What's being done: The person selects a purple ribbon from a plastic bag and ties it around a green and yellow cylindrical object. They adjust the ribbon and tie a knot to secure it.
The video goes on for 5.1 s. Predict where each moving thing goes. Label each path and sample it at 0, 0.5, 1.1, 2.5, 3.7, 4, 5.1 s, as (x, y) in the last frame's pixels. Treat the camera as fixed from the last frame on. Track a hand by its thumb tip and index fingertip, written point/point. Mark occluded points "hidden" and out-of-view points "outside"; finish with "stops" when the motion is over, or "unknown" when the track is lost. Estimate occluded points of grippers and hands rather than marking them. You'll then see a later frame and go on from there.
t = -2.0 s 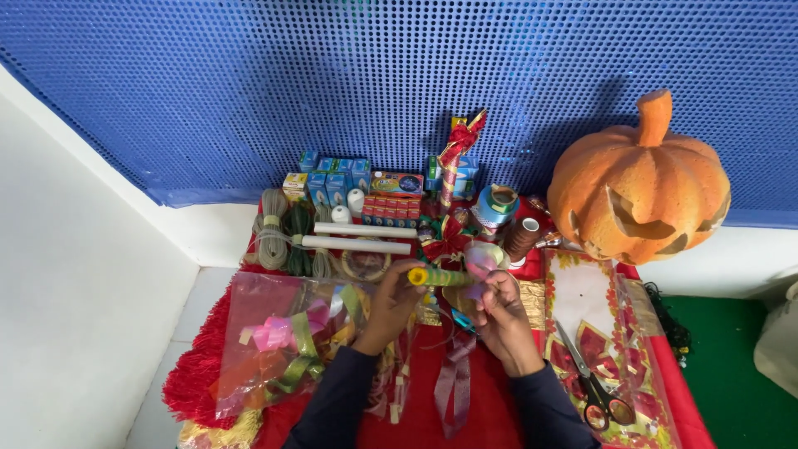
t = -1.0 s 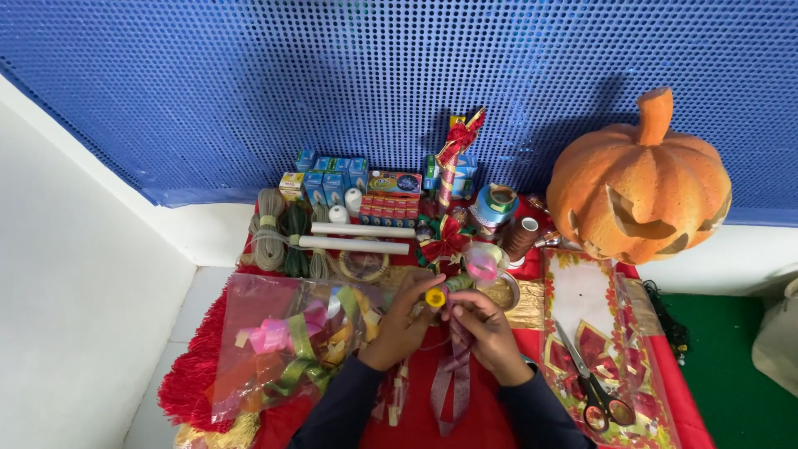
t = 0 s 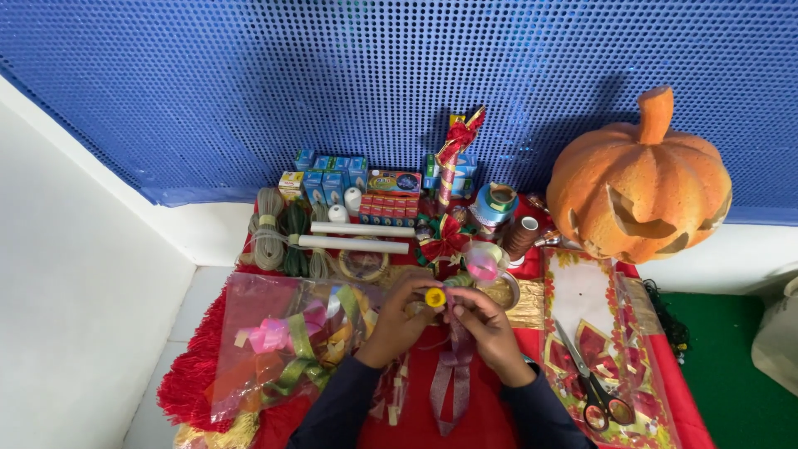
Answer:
green and yellow wrapped tube: (448, 288) (446, 276) (464, 295) (478, 357) (464, 307) (447, 295) (448, 361)
purple ribbon: (455, 362) (438, 336) (424, 335) (450, 341) (436, 299) (437, 298) (432, 330)
left hand: (438, 301)/(440, 287) (418, 288)/(408, 269) (411, 289)/(405, 264) (435, 318)/(446, 295) (404, 294)/(405, 274) (401, 285)/(396, 258) (424, 329)/(439, 321)
right hand: (456, 308)/(446, 289) (438, 316)/(456, 294) (436, 312)/(434, 302) (469, 299)/(471, 309) (437, 321)/(432, 316) (448, 329)/(435, 322) (437, 323)/(441, 339)

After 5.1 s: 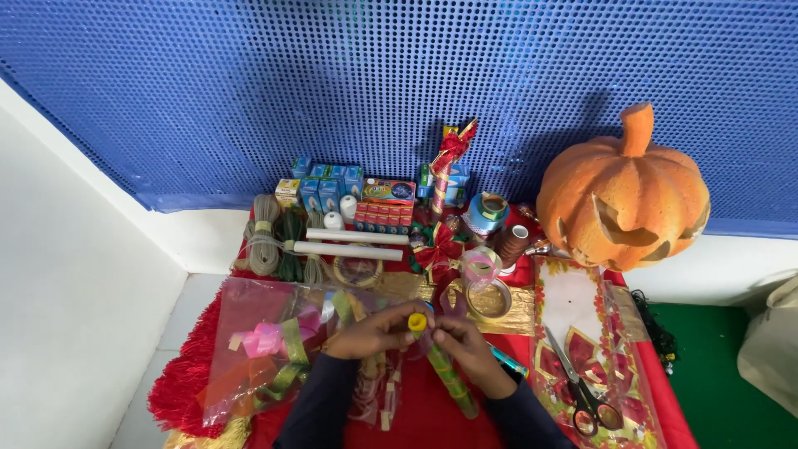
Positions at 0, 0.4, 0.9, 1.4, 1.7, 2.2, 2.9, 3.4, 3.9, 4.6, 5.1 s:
purple ribbon: (426, 337) (430, 324) (436, 309) stops
left hand: (419, 335)/(434, 328) (416, 312)/(433, 287) (429, 309)/(433, 290) (434, 314)/(429, 307) (432, 313)/(426, 310) (431, 313)/(428, 308) (431, 313)/(429, 309) (433, 314)/(429, 311) stops
right hand: (432, 331)/(435, 347) (434, 318)/(429, 326) (435, 316)/(436, 324) (437, 318)/(435, 325) (438, 319)/(438, 329) (435, 321)/(435, 325) (438, 318)/(439, 333) (439, 318)/(439, 331) (438, 317)/(438, 330) (457, 305)/(450, 319) (454, 300)/(450, 306)

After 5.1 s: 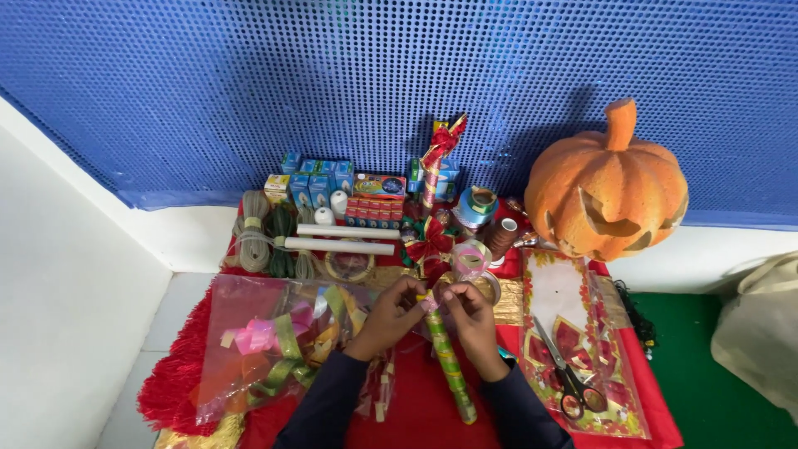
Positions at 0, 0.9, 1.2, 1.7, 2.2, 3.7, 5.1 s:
green and yellow wrapped tube: (446, 357) (448, 370) (448, 370) (447, 375) (446, 382) (447, 379) (446, 371)
purple ribbon: (429, 304) (434, 315) (433, 316) (436, 324) (435, 329) (431, 332) (433, 314)
black-handled scissors: (564, 372) (559, 376) (554, 379) (523, 398) (484, 393) (485, 376) (496, 379)
left hand: (430, 301)/(425, 299) (433, 312)/(431, 307) (434, 312)/(431, 309) (436, 319)/(434, 313) (437, 326)/(437, 318) (440, 321)/(440, 312) (433, 309)/(431, 299)
right hand: (447, 292)/(443, 297) (572, 397)/(581, 387) (561, 409)/(573, 390) (516, 420)/(522, 395) (483, 420)/(485, 383) (482, 391)/(489, 363) (578, 369)/(571, 355)

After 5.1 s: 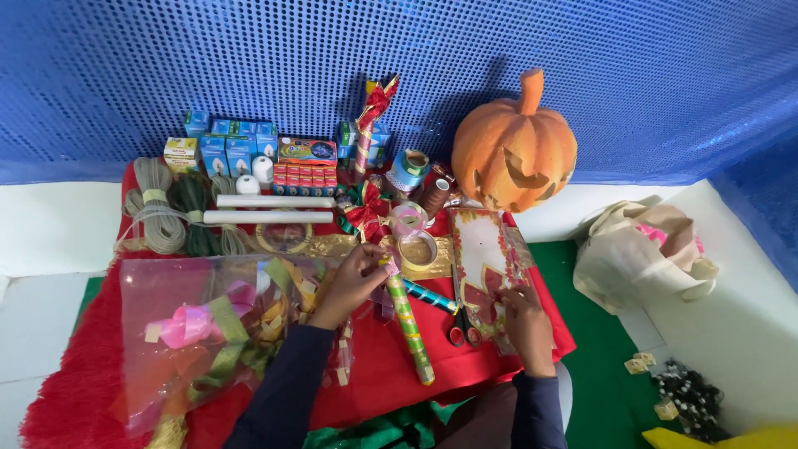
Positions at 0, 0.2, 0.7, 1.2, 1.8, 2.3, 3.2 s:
green and yellow wrapped tube: (409, 322) (409, 322) (410, 336) (401, 342) stops
purple ribbon: (390, 272) (390, 272) (398, 290) (400, 292) (407, 290) (405, 289) (402, 295)
left hand: (391, 266)/(386, 258) (392, 267)/(387, 254) (404, 279)/(401, 261) (409, 284)/(403, 268) (411, 284)/(404, 265) (409, 282)/(410, 270) (411, 282)/(411, 269)
right hand: (509, 303)/(502, 293) (508, 303)/(501, 298) (469, 297)/(471, 294) (425, 292)/(429, 287) (418, 291)/(427, 276) (467, 293)/(468, 285) (457, 331)/(471, 320)

